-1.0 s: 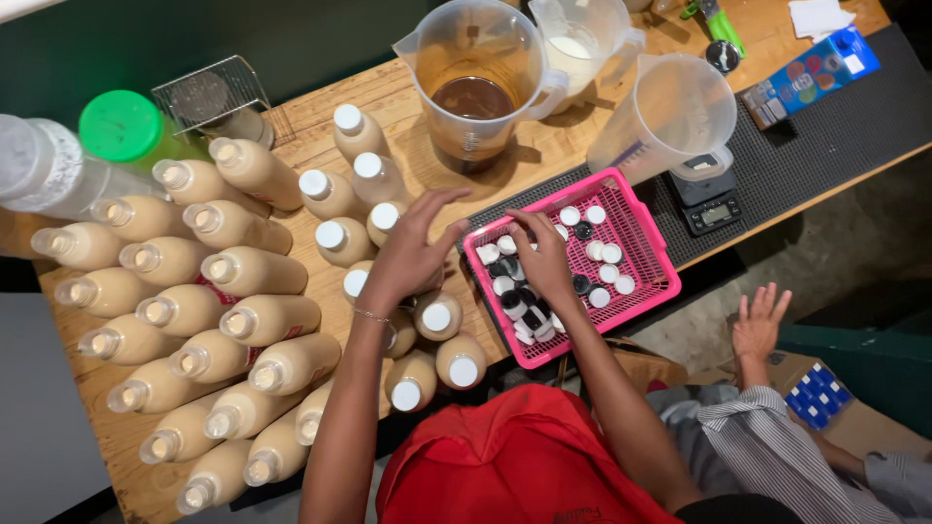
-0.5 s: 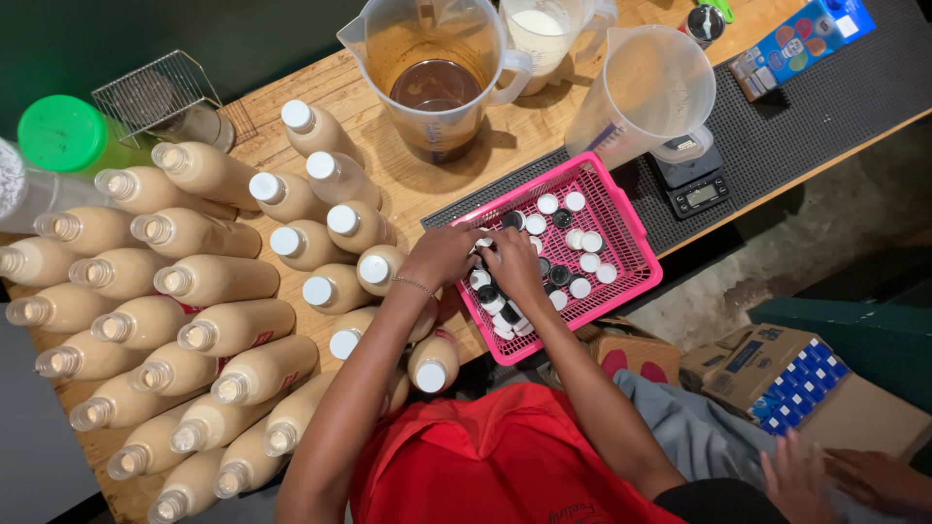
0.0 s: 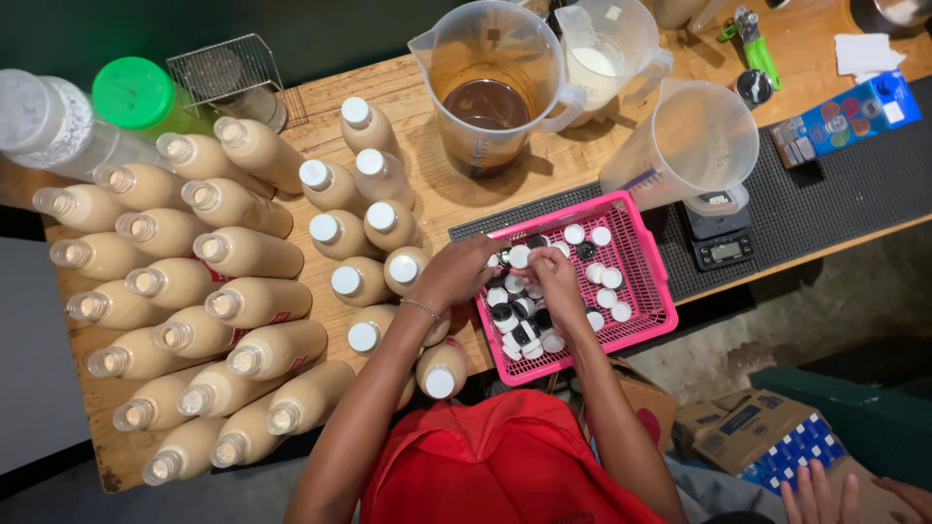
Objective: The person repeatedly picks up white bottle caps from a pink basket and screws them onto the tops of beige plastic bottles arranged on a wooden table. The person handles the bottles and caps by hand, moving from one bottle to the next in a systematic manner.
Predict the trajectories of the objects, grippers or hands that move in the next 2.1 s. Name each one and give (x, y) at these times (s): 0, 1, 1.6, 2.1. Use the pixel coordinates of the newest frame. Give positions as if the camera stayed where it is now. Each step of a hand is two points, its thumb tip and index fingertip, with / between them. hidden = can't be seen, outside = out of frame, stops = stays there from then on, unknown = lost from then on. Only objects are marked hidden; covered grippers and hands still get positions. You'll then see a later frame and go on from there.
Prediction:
handful of white bottle caps: (517, 256) (481, 266) (452, 282) hidden
white bottle cap: hidden hidden (495, 289) (374, 200)
left hand: (495, 271)/(507, 245) (482, 279)/(495, 254) (457, 292)/(473, 262) (295, 220)/(279, 183)
right hand: (529, 259)/(526, 254) (487, 297)/(492, 271) (482, 298)/(497, 288) (368, 214)/(363, 179)

